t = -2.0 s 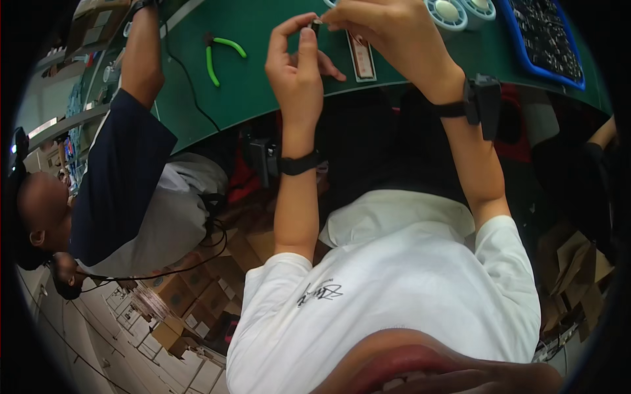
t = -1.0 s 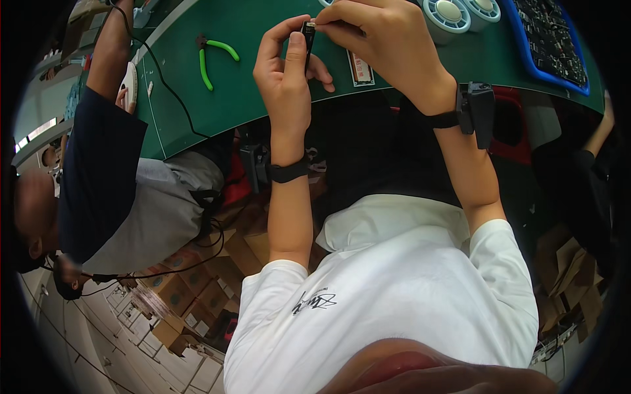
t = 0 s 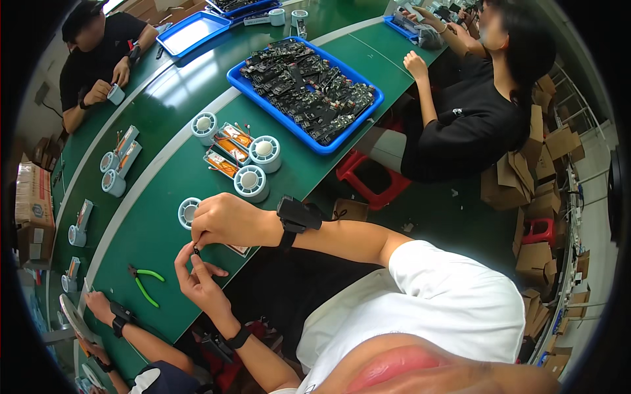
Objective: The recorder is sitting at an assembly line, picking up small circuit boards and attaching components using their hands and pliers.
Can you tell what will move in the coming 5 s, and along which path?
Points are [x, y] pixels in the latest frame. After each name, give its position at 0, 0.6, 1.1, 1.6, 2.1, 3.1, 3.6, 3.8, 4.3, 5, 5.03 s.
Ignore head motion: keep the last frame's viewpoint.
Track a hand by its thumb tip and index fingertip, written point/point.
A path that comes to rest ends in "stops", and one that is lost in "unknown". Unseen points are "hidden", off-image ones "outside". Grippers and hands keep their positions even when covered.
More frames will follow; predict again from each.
right hand: [201, 248]/[203, 239] [215, 249]/[208, 233] [219, 242]/[219, 236] [226, 248]/[218, 243] [227, 247]/[216, 242] [225, 250]/[214, 248] [225, 253]/[215, 250] stops

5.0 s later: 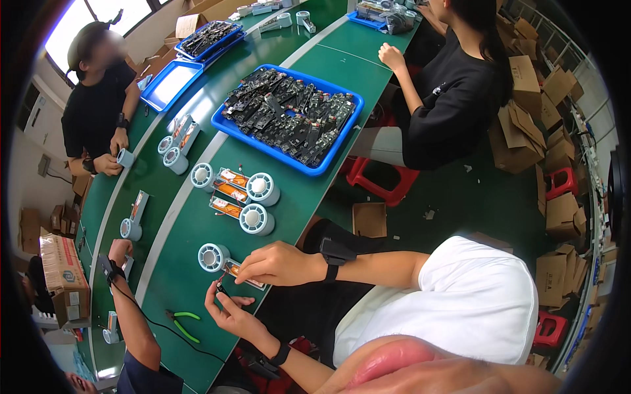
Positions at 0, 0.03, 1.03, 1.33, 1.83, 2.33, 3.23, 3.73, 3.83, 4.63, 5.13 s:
left hand: [216, 294]/[215, 284] [216, 294]/[214, 284] [219, 288]/[216, 278] [215, 286]/[215, 277] [216, 288]/[216, 279] [219, 287]/[217, 278] [217, 284]/[214, 277] [228, 283]/[218, 278] [227, 284]/[217, 278] [222, 292]/[217, 285] [222, 292]/[219, 284]
right hand: [253, 281]/[241, 282] [253, 281]/[241, 281] [253, 271]/[243, 272] [235, 260]/[224, 261] [230, 272]/[221, 267] [224, 276]/[218, 268] [221, 275]/[216, 273] [222, 277]/[217, 274] [224, 277]/[217, 274] [227, 285]/[226, 279] [227, 283]/[225, 276]

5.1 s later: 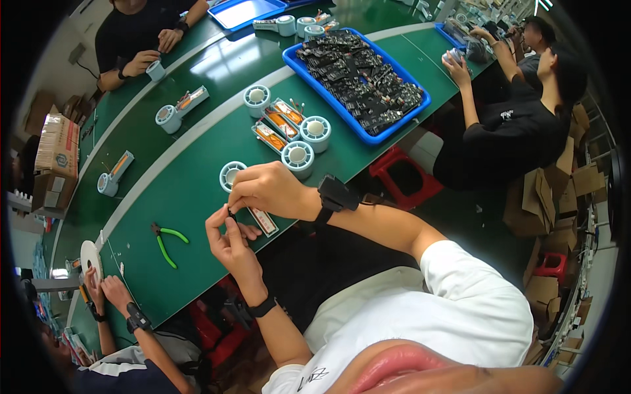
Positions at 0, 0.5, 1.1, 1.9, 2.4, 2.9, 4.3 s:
small black circuit board: [232, 215] [229, 206] [241, 210] [245, 212] [239, 219] [239, 216] hidden
left hand: [226, 218]/[226, 209] [230, 210]/[228, 202] [241, 211]/[239, 202] [246, 211]/[240, 206] [240, 204]/[237, 201] [240, 204]/[235, 200] [242, 211]/[229, 204]
right hand: [236, 210]/[239, 202] [247, 200]/[246, 198] [253, 198]/[247, 193] [256, 203]/[247, 195] [261, 192]/[238, 167] [247, 195]/[225, 170] [557, 228]/[558, 237]

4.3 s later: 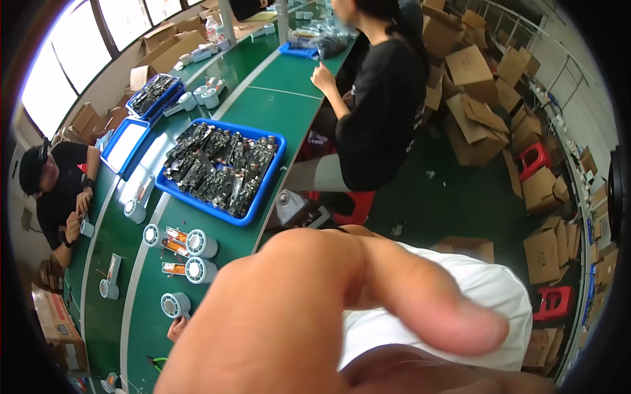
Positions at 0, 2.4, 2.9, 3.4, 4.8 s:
light blue handheld fan housing: hidden [114, 237] [114, 237] [114, 237] [116, 252]
right hand: [294, 324]/[273, 346] [238, 258]/[237, 258] unknown

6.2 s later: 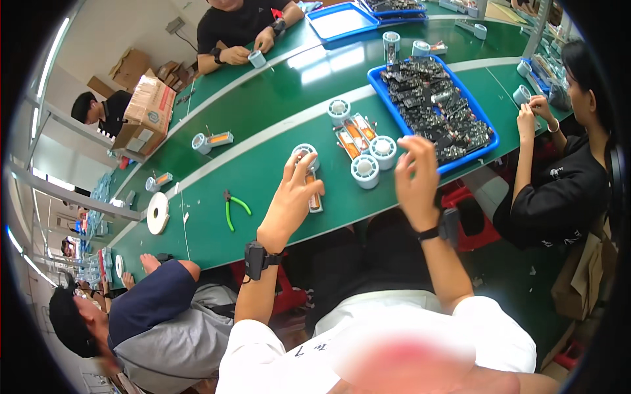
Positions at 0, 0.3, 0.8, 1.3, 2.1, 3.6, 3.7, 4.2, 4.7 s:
light blue handheld fan housing: [310, 175] [327, 193] stops
small black circuit board: hidden hidden hidden [415, 126] [310, 200] [289, 189] [288, 189] [298, 201] [309, 217]
left hand: [306, 191]/[320, 190] [315, 199]/[332, 187] [303, 199]/[309, 182] [307, 194]/[304, 182] [307, 201]/[288, 186] [292, 186]/[301, 175] [286, 186]/[295, 173] [289, 195]/[302, 189] [300, 205]/[306, 201]
right hand: [404, 153]/[407, 134] [437, 124]/[442, 112] [440, 110]/[442, 107] [422, 124]/[423, 105] [318, 200]/[326, 186] [315, 193]/[311, 180] [313, 192]/[310, 182] [319, 197]/[315, 190] [318, 204]/[324, 199]

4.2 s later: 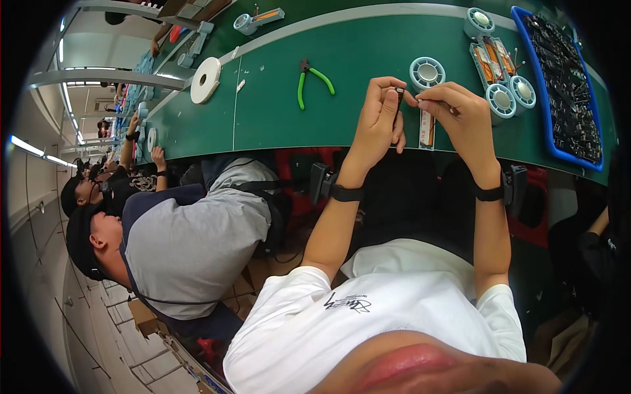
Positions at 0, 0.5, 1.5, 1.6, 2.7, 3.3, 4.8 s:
small black circuit board: [398, 99] [408, 124] [398, 109] [397, 109] [376, 116] [379, 111] [358, 105]
left hand: [392, 88]/[406, 88] [404, 105]/[410, 103] [399, 100]/[399, 101] [397, 99]/[397, 100] [376, 103]/[381, 104] [377, 94]/[384, 97] [353, 98]/[359, 99]
right hand: [425, 106]/[424, 96] [428, 114]/[437, 111] [409, 108]/[410, 99] [410, 107]/[411, 98] [394, 118]/[394, 113] [400, 108]/[396, 99] [368, 95]/[372, 89]

